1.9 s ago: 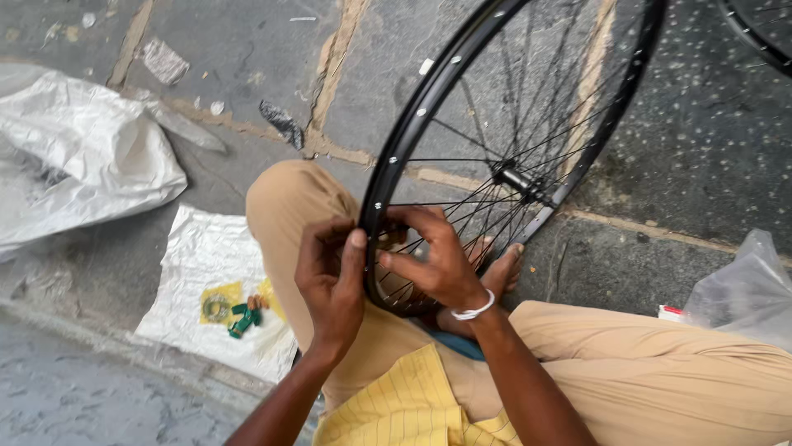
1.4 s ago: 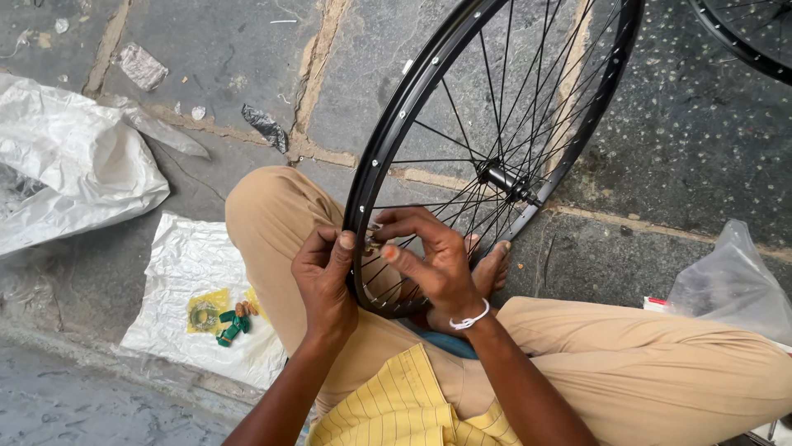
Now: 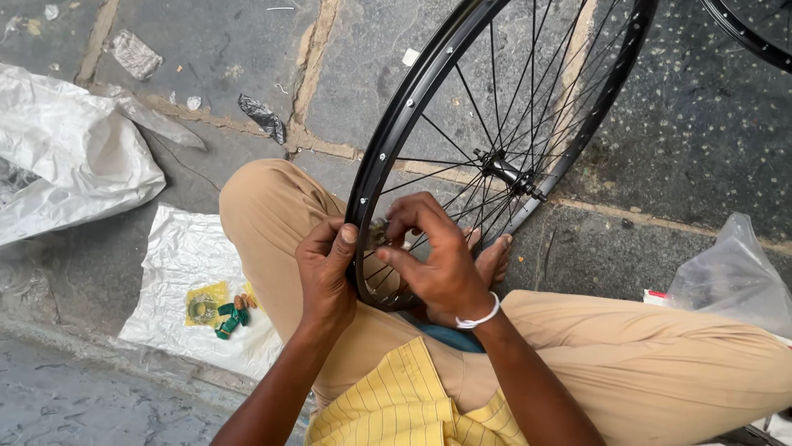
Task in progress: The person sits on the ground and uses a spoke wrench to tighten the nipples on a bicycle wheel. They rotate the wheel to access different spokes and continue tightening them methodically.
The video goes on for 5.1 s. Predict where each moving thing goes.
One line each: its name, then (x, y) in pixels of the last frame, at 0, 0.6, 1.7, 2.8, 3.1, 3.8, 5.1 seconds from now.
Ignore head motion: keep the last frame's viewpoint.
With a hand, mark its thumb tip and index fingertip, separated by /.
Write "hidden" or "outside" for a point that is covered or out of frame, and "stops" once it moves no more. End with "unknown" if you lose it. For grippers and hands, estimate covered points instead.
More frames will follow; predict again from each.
small round metal spoke wrench: (376, 234) (375, 236) (381, 235) (382, 241) (381, 230) (395, 201) (376, 215)
left hand: (346, 230)/(356, 227) (346, 229)/(354, 228) (356, 237)/(369, 234) (356, 238)/(369, 224) (356, 239)/(372, 228) (352, 205)/(368, 228) (337, 204)/(351, 212)
right hand: (383, 256)/(391, 228) (390, 257)/(388, 242) (391, 260)/(394, 230) (387, 239)/(393, 224) (381, 238)/(394, 223) (395, 216)/(400, 183) (394, 225)/(390, 208)

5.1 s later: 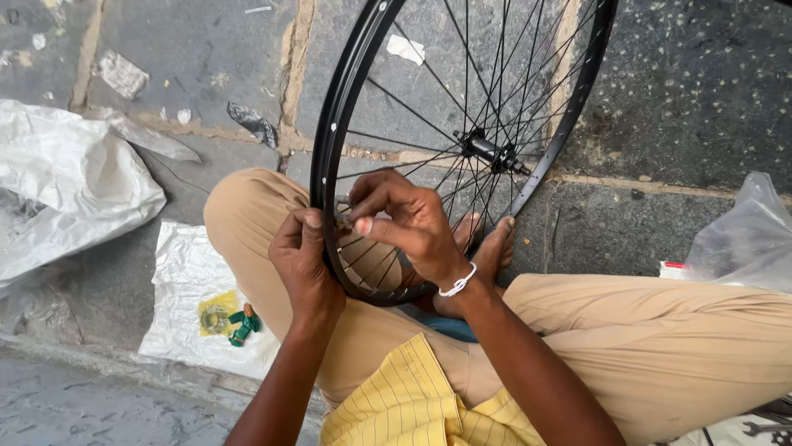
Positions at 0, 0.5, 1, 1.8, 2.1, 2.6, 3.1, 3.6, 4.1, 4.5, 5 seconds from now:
small round metal spoke wrench: (345, 219) (348, 208) (343, 219) (344, 217) (340, 215) (343, 217) (344, 224) (386, 203) (352, 227) (353, 229) (352, 221)
left hand: (308, 210)/(327, 217) (315, 221)/(322, 206) (313, 224)/(318, 206) (318, 228)/(325, 215) (312, 223)/(324, 212) (313, 230)/(329, 214) (314, 222)/(330, 212) (322, 218)/(349, 239) (320, 227)/(333, 229) (314, 225)/(327, 223) (313, 222)/(339, 222)
right hand: (365, 228)/(360, 210) (346, 231)/(355, 191) (353, 215)/(340, 177) (351, 213)/(341, 185) (347, 232)/(350, 204) (344, 237)/(355, 213) (350, 238)/(350, 214) (385, 217)/(390, 187) (367, 248)/(362, 229) (366, 229)/(370, 209) (370, 248)/(346, 188)

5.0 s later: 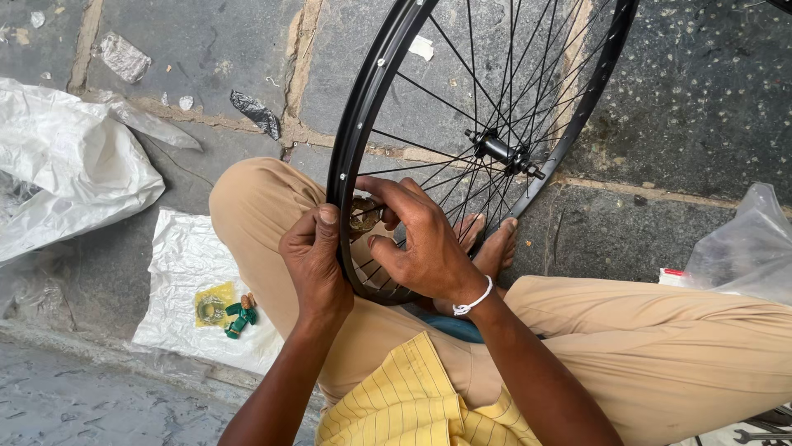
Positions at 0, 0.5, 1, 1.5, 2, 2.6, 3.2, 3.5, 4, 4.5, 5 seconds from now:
black spoked bicycle wheel: (493, 145) (488, 150) (489, 150) (492, 146) (493, 147) (503, 154) (501, 150) (503, 152) (509, 150) (505, 150) (502, 155)
small round metal spoke wrench: (363, 213) (358, 229) (362, 217) (362, 213) (361, 216) (369, 227) (367, 236) (366, 241) (374, 248) (372, 236) (373, 241)
left hand: (324, 213)/(348, 214) (320, 209)/(331, 210) (328, 213)/(336, 211) (327, 213)/(341, 218) (324, 204)/(335, 198) (337, 232)/(342, 233) (335, 241)/(345, 232) (334, 241)/(340, 235) (344, 246)/(349, 230) (346, 241)/(356, 228) (343, 238)/(351, 226)
right hand: (380, 240)/(358, 179) (367, 252)/(353, 217) (374, 218)/(363, 184) (375, 233)/(376, 218) (356, 240)/(371, 217) (374, 258)/(373, 216) (386, 254)/(381, 238) (372, 271)/(365, 222) (374, 253)/(373, 230) (372, 258)/(381, 244) (374, 242)/(374, 218)

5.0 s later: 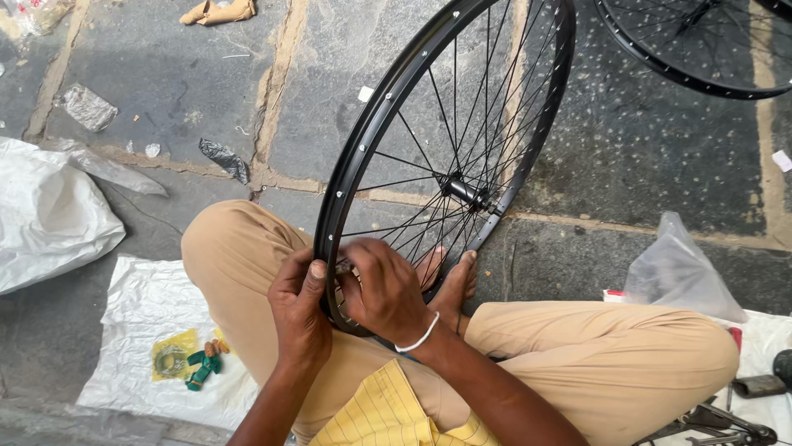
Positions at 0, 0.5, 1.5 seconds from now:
small round metal spoke wrench: (345, 266) (335, 248) (343, 262)

